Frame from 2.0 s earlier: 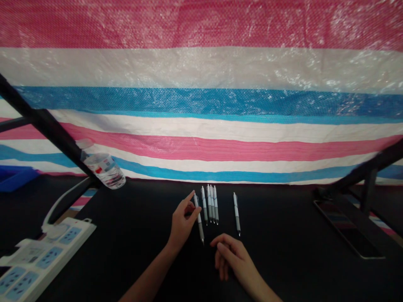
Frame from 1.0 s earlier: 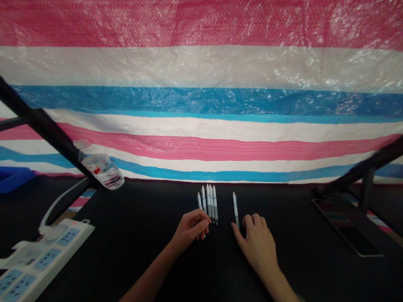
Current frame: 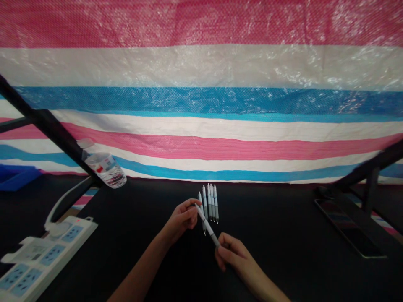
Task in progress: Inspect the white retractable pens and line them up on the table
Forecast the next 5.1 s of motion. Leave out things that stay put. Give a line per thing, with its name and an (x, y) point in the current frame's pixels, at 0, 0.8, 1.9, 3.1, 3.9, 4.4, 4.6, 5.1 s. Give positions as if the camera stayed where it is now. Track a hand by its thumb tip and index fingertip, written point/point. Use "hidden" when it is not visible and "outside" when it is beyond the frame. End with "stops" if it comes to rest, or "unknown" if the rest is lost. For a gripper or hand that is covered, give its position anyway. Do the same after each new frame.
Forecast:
white retractable pen with grey grip: (208, 226) (208, 241) (203, 236) (204, 234) (205, 232) (201, 227) (201, 226) (199, 224)
left hand: (198, 208)/(201, 205) (205, 218)/(206, 224) (199, 212)/(199, 218) (199, 211)/(198, 216) (199, 210)/(198, 215) (189, 202)/(189, 208) (187, 201)/(187, 207) (182, 198)/(182, 204)
right hand: (217, 246)/(221, 256) (208, 255)/(209, 279) (210, 256)/(210, 262) (211, 251)/(212, 259) (212, 251)/(215, 257) (211, 257)/(215, 256) stops

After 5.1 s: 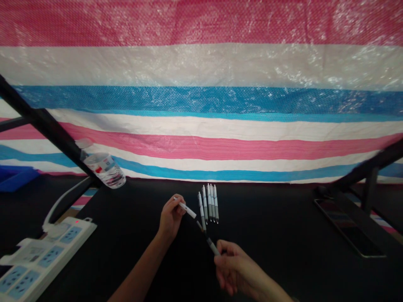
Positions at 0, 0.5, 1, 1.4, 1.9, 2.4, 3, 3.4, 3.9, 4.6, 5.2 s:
white retractable pen with grey grip: (200, 225) (204, 229) (206, 231) (208, 235) (206, 230) (206, 229) (206, 227) (207, 227) (207, 223) (200, 222) (198, 220)
left hand: (182, 199)/(182, 204) (194, 205)/(193, 210) (201, 213)/(199, 218) (202, 215)/(200, 219) (199, 210)/(198, 215) (199, 211)/(197, 216) (199, 210)/(197, 215) (200, 211)/(198, 215) (205, 216)/(206, 210) (199, 208)/(195, 196) (197, 204)/(191, 193)
right hand: (213, 257)/(217, 255) (213, 255)/(218, 255) (214, 248)/(218, 254) (217, 241)/(212, 261) (219, 234)/(211, 252) (216, 242)/(214, 250) (219, 234)/(214, 256) (219, 237)/(217, 257) (219, 235)/(214, 257) (217, 240)/(208, 244) (216, 244)/(208, 247)

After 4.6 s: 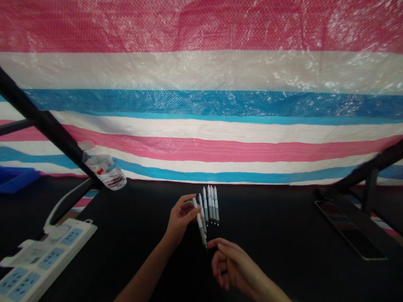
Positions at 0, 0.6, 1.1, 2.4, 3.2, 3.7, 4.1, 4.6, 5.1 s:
white retractable pen with grey grip: (203, 214) (203, 214) (203, 214) (203, 214) (205, 212) (206, 206) (210, 206) (216, 208) (219, 212)
white retractable pen with grey grip: (200, 223) (198, 221) (198, 221) (198, 215) (201, 212) (203, 206) (206, 206) (213, 208) (216, 213)
white retractable pen with grey grip: (205, 206) (205, 206) (205, 206) (205, 206) (207, 205) (209, 205) (213, 205) (220, 208) (223, 211)
white retractable pen with grey grip: (210, 204) (210, 204) (210, 204) (210, 204) (210, 204) (213, 204) (216, 204) (223, 208) (226, 210)
white retractable pen with grey grip: (213, 204) (213, 204) (213, 204) (213, 204) (213, 204) (216, 204) (220, 204) (226, 208) (229, 210)
white retractable pen with grey grip: (217, 206) (217, 206) (217, 206) (217, 206) (217, 206) (221, 205) (223, 205) (229, 209) (233, 211)
left hand: (199, 210)/(195, 197) (198, 206)/(192, 195) (198, 206)/(192, 195) (196, 206)/(194, 196) (211, 244)/(214, 212) (210, 228)/(216, 216) (215, 231)/(220, 217) (214, 229)/(221, 224) (209, 226)/(223, 225)
right hand: (218, 242)/(208, 246) (217, 246)/(208, 249) (216, 248)/(218, 258) (216, 249)/(218, 256) (224, 231)/(226, 240) (230, 229)/(225, 221) (230, 229)/(223, 214) (234, 227)/(228, 223) (240, 223)/(234, 224)

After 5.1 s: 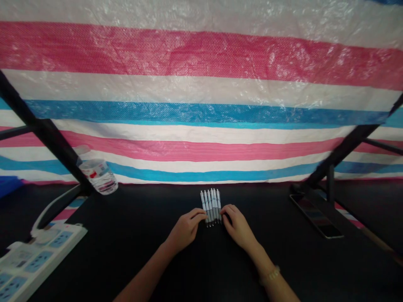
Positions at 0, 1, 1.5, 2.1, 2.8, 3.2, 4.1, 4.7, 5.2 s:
white retractable pen with grey grip: (204, 208) (202, 210) (197, 216) (203, 211) (200, 219) (199, 227) stops
left hand: (198, 221)/(210, 218) (197, 221)/(210, 210) (198, 220)/(204, 222) (196, 208)/(194, 194) (198, 207)/(200, 207) (200, 211)/(201, 209) (200, 210)/(201, 208) (199, 209)/(200, 207) (193, 204)/(194, 202)
right hand: (226, 217)/(221, 217) (228, 212)/(223, 211) (222, 213)/(222, 216) (209, 224)/(204, 240) (205, 235)/(201, 250) (198, 243)/(193, 250) (200, 240)/(196, 246) (202, 238)/(198, 245) (198, 247)/(202, 252)

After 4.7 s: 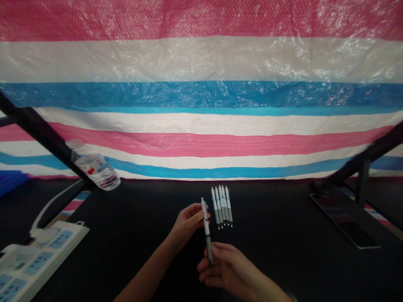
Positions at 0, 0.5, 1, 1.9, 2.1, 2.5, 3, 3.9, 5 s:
white retractable pen with grey grip: (207, 230) (203, 230) (199, 226) (205, 230) (206, 230) (206, 232) (205, 227) stops
left hand: (207, 212)/(207, 208) (200, 206)/(200, 202) (191, 199)/(190, 196) (203, 212)/(201, 211) (205, 214)/(201, 213) (204, 214)/(201, 213) (200, 210)/(198, 208) (200, 209)/(198, 207) (202, 209)/(196, 194)
right hand: (211, 247)/(206, 253) (206, 258)/(210, 260) (204, 263)/(210, 262) (209, 251)/(214, 256) (209, 252)/(215, 255) (211, 244)/(207, 254) (214, 235)/(211, 258) (212, 242)/(211, 251) (213, 237)/(209, 238)

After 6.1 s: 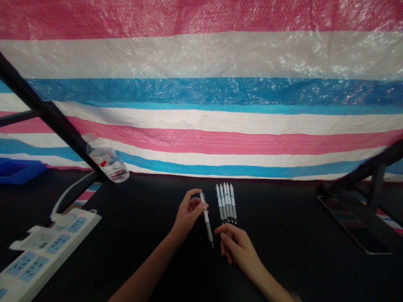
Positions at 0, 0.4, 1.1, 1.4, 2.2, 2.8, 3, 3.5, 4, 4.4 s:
white retractable pen with grey grip: (220, 204) (220, 204) (220, 204) (220, 204) (221, 209) (207, 216) (207, 219) (209, 222) (208, 226) (207, 226)
white retractable pen with grey grip: (207, 220) (207, 213) (209, 204) stops
left hand: (206, 203)/(201, 193) (205, 197)/(199, 187) (208, 200)/(211, 192) (204, 222)/(215, 221) (209, 226)/(218, 224) (203, 207)/(202, 206) (202, 208)/(203, 206) (205, 211)/(205, 212) (205, 208)/(206, 209) (204, 207)/(206, 208)
right hand: (218, 233)/(215, 236) (219, 233)/(215, 236) (229, 233)/(216, 223) (220, 229)/(215, 228) (219, 232)/(215, 233) (222, 233)/(228, 236) (222, 231)/(210, 236) (214, 236)/(212, 247) (216, 234)/(210, 246) (213, 239)/(211, 245)

